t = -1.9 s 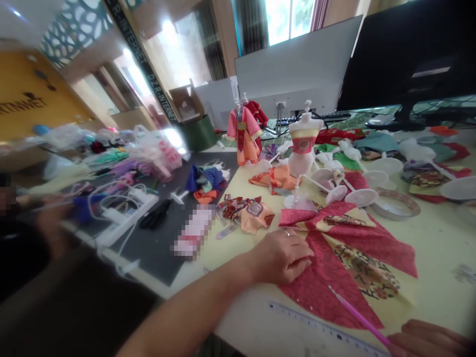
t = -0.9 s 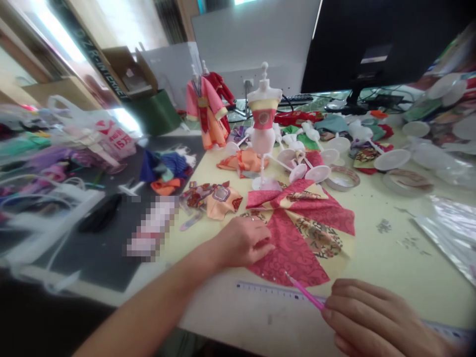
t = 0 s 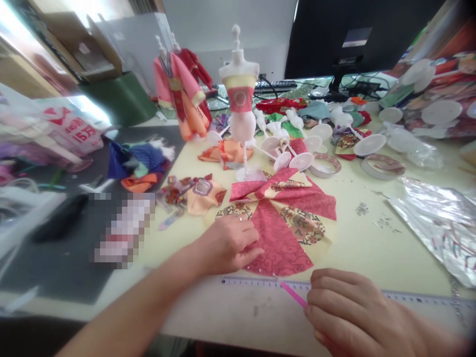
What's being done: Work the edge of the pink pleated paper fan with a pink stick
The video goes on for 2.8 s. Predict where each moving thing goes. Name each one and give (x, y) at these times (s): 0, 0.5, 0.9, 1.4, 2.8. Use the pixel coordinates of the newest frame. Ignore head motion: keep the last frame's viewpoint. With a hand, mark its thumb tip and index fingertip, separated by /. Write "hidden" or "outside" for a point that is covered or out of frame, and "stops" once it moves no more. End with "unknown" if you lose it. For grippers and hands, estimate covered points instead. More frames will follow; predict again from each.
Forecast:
left hand: (261, 249)/(250, 247) (265, 252)/(254, 252) (259, 242)/(251, 243) (262, 246)/(253, 247) (269, 259)/(261, 257)
right hand: (319, 319)/(310, 325) (319, 319)/(305, 321) (319, 324)/(307, 325) (318, 322)/(306, 321) (317, 320)/(303, 317)

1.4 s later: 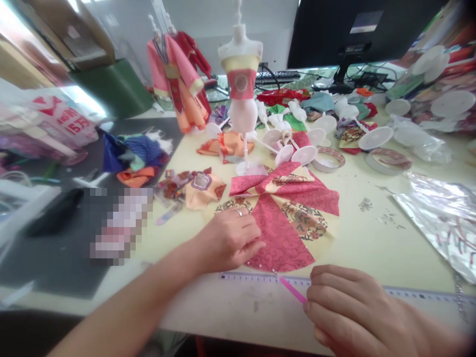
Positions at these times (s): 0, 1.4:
left hand: (263, 242)/(253, 243) (270, 255)/(261, 253)

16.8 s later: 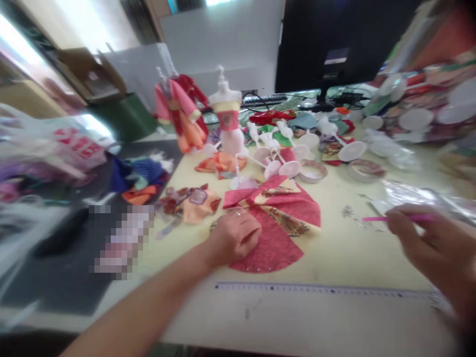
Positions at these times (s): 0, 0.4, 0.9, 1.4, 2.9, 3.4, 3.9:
pink pen-like stick: (398, 218) (399, 217) (403, 213) (402, 213) (386, 218) (328, 242) (318, 262)
left hand: (258, 231)/(259, 234) (257, 228)/(261, 231) (256, 230)/(261, 231) (256, 229)/(261, 231) (260, 234)/(262, 237) (261, 235)/(262, 238) (264, 248)/(267, 251)
right hand: (391, 214)/(392, 217) (397, 208)/(396, 219) (401, 205)/(403, 218) (399, 205)/(403, 219) (385, 203)/(386, 216) (331, 234)/(327, 241) (319, 259)/(313, 264)

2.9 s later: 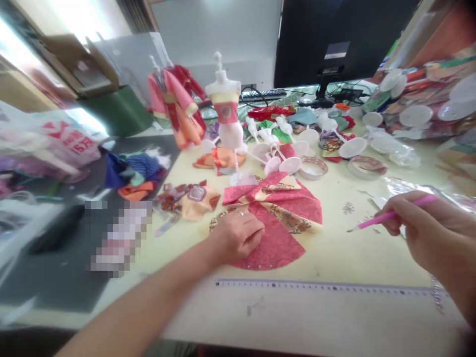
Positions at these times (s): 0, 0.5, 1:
pink pen-like stick: (390, 214) (332, 240) (322, 259)
left hand: (261, 231)/(263, 234) (262, 232)/(263, 235) (265, 246)/(268, 249)
right hand: (390, 199)/(391, 212) (335, 231)/(331, 238) (323, 257)/(317, 262)

